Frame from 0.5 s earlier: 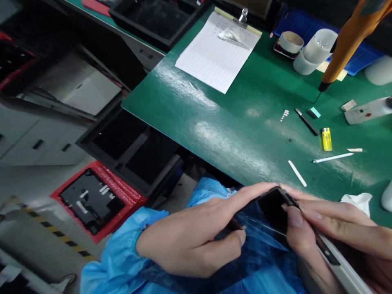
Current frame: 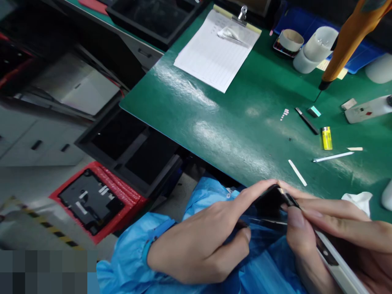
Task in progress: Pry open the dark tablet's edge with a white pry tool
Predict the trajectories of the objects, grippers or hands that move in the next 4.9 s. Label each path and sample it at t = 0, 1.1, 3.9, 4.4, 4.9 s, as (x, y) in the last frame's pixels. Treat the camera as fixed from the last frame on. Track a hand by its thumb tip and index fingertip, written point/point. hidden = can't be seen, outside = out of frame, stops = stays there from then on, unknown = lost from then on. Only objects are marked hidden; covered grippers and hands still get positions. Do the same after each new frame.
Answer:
dark glossy tablet: (260, 249) (242, 237) (245, 239) stops
white blade pry tool: (333, 257) (298, 237) stops
left hand: (254, 235)/(273, 174) (243, 215)/(256, 173) (242, 218)/(255, 178) (243, 218)/(256, 176) (244, 218)/(256, 175)
right hand: (285, 213)/(292, 219) (258, 189)/(266, 199) (256, 194)/(265, 202) stops

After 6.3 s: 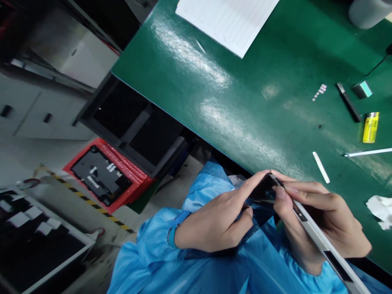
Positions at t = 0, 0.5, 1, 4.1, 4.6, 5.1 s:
dark glossy tablet: (256, 225) (256, 225) (254, 230) hidden (317, 186) (347, 212)
left hand: (252, 212)/(271, 165) (252, 214)/(268, 169) (251, 214)/(269, 176) unknown

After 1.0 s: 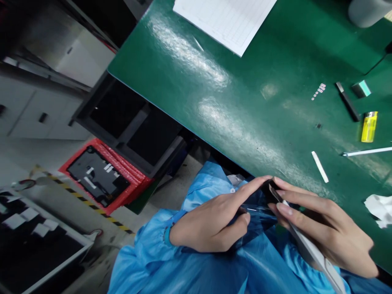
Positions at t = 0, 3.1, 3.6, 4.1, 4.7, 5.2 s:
dark glossy tablet: (253, 230) hidden (317, 186) (347, 213) (362, 218) (346, 203)

